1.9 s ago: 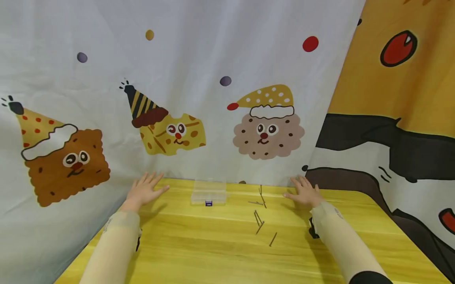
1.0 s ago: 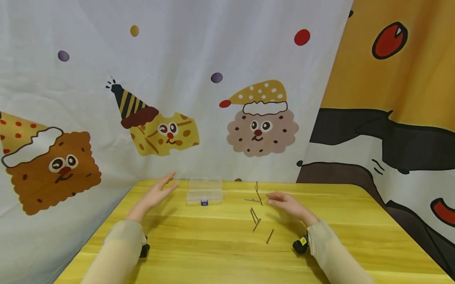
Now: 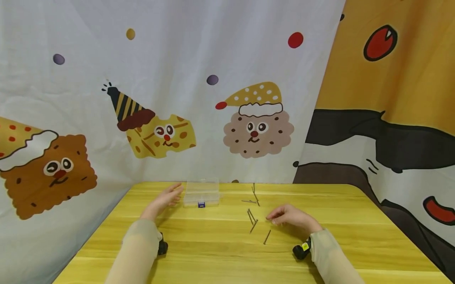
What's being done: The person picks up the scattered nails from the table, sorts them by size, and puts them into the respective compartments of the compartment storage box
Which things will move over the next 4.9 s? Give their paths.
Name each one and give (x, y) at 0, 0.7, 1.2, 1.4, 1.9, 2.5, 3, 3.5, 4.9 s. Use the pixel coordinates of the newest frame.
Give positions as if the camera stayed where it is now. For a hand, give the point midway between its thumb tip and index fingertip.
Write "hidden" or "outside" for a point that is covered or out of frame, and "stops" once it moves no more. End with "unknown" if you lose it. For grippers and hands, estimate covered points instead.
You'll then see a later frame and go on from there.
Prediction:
left hand: (182, 187) (186, 192) (189, 194) (191, 195) (191, 198) stops
right hand: (271, 221) (271, 230) stops

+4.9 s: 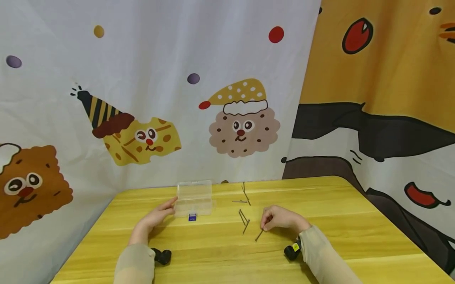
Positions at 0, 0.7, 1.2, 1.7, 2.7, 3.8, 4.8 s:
long metal nail: (259, 234) (257, 232) (255, 229) (255, 226) (262, 203) (260, 194) (253, 187)
right hand: (264, 230) (265, 230) (263, 227) (262, 222) (272, 203) (271, 196) (262, 187)

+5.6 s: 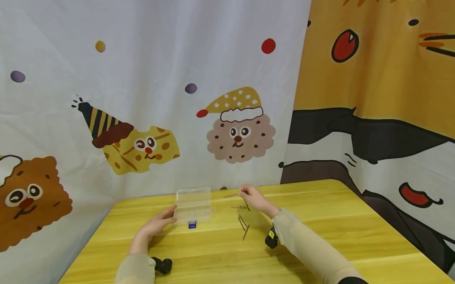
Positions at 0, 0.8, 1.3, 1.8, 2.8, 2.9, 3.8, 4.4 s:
long metal nail: (232, 196) (209, 203) (203, 211) stops
right hand: (240, 195) (217, 201) (209, 208) (216, 203) (249, 223) (250, 224) (251, 229) (252, 229)

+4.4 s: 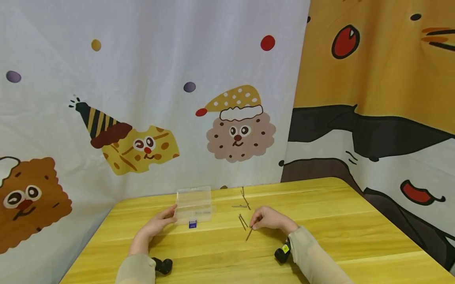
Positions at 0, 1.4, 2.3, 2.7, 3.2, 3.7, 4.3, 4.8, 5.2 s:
long metal nail: (250, 234) (246, 206) (247, 207) (244, 205) (230, 200) (215, 200) (207, 203) (203, 207) (202, 213)
right hand: (252, 229) (255, 209) (256, 209) (253, 206) (238, 201) (222, 200) (213, 202) (210, 206) (209, 207)

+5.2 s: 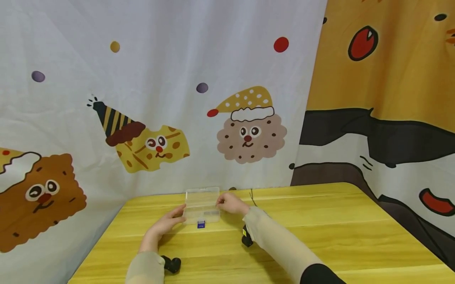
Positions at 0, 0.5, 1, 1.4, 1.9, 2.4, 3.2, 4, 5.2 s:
long metal nail: (247, 209) (247, 209) (247, 209) (247, 209) (247, 209) (247, 208) (249, 207) (248, 196) (230, 198)
right hand: (217, 207) (233, 198) (250, 196) (256, 204) (256, 208) (255, 210) (256, 207) (255, 196) (237, 197)

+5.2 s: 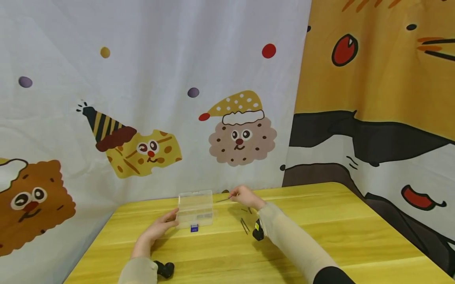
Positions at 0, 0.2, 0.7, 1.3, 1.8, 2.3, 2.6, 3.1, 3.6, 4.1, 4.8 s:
long metal nail: (223, 200) (219, 200) (213, 204) (207, 207) (207, 210) stops
right hand: (230, 199) (226, 199) (220, 202) (214, 206) (212, 208) (215, 204) (226, 204) (241, 211) (242, 217) (242, 218) (246, 221)

